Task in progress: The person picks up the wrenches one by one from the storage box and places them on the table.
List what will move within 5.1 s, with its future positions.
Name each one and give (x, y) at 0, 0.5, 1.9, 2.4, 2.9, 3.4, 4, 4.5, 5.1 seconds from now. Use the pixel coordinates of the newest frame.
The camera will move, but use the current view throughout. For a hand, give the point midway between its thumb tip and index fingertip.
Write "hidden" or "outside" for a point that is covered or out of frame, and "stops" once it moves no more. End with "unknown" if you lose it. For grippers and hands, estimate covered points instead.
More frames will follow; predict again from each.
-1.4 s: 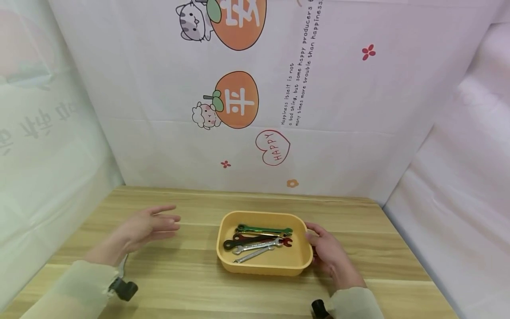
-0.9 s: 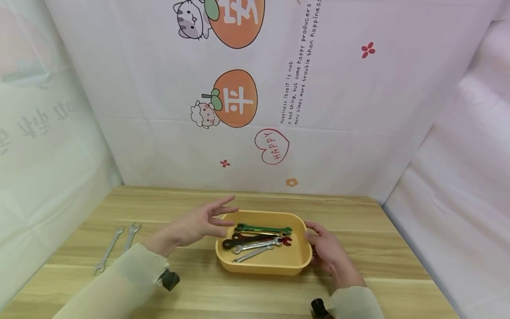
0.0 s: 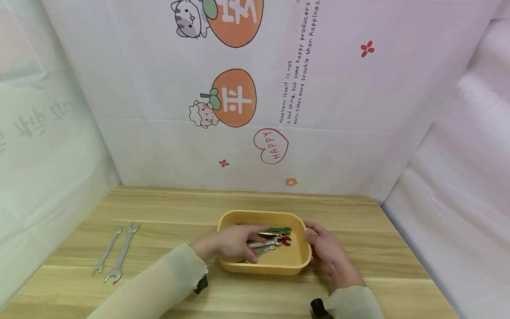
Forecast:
small silver combination wrench: (259, 253) (262, 254) (258, 240) (253, 234) (249, 229) (224, 222) (173, 237) (146, 250) (142, 252)
left hand: (269, 244) (273, 250) (264, 238) (263, 227) (257, 222) (230, 215) (180, 229) (152, 239) (146, 243)

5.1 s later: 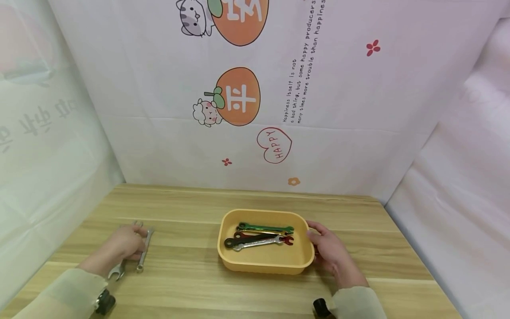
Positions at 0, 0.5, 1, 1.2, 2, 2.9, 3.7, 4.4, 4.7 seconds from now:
small silver combination wrench: (145, 250) (144, 250) (143, 248) (139, 250) (131, 250) (135, 247) stops
shiny silver open-end wrench: (260, 243) (260, 243) (260, 243) (260, 243) (260, 243) (260, 243) (263, 245) (266, 251) (263, 252)
left hand: (150, 241) (148, 241) (153, 243) (150, 244) (147, 244) (252, 220) (273, 226) (275, 240) (273, 245)

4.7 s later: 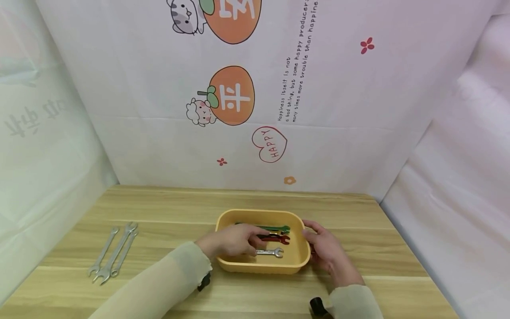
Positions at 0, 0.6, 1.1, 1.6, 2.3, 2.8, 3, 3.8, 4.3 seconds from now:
shiny silver open-end wrench: (259, 253) (259, 253) (258, 251) (255, 233) (243, 221) (220, 218) (200, 221) (147, 249) (140, 253)
left hand: (269, 245) (265, 249) (265, 248) (265, 227) (250, 213) (224, 209) (205, 212) (153, 238) (145, 244)

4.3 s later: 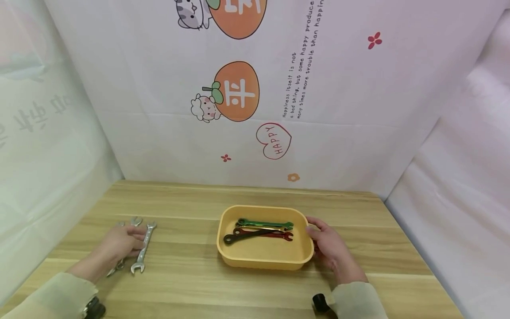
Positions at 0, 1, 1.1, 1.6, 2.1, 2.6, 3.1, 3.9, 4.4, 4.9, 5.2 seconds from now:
black ratchet wrench: (252, 234) (252, 234) (252, 234) (252, 234) (252, 234) (252, 234) (252, 234) (259, 241) (263, 244) (263, 244) (263, 239)
left hand: (150, 238) (147, 238) (148, 235) (152, 243) (153, 239) (214, 210) (262, 226) (267, 234) (272, 242) (268, 242) (263, 238)

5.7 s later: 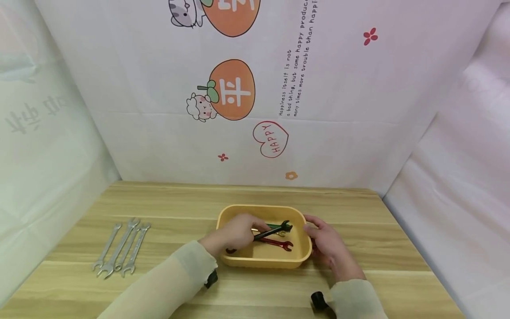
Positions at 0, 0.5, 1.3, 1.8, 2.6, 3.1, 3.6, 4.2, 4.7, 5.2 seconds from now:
black ratchet wrench: (260, 237) (259, 227) (233, 210) (193, 214) (153, 237) (150, 247) (149, 248) stops
left hand: (262, 233) (264, 225) (238, 206) (198, 208) (158, 232) (155, 241) (153, 242) (151, 238) (157, 240) (155, 239)

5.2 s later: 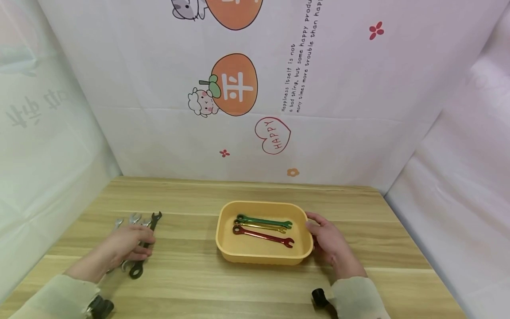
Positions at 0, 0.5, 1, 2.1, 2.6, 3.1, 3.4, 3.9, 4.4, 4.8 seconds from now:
red ratchet wrench: (263, 236) (263, 236) (263, 236) (263, 242) (262, 242) (261, 242) (262, 241) (260, 253) (259, 242) (258, 240)
left hand: (156, 235) (186, 206) (249, 212) (270, 233) (265, 237) stops

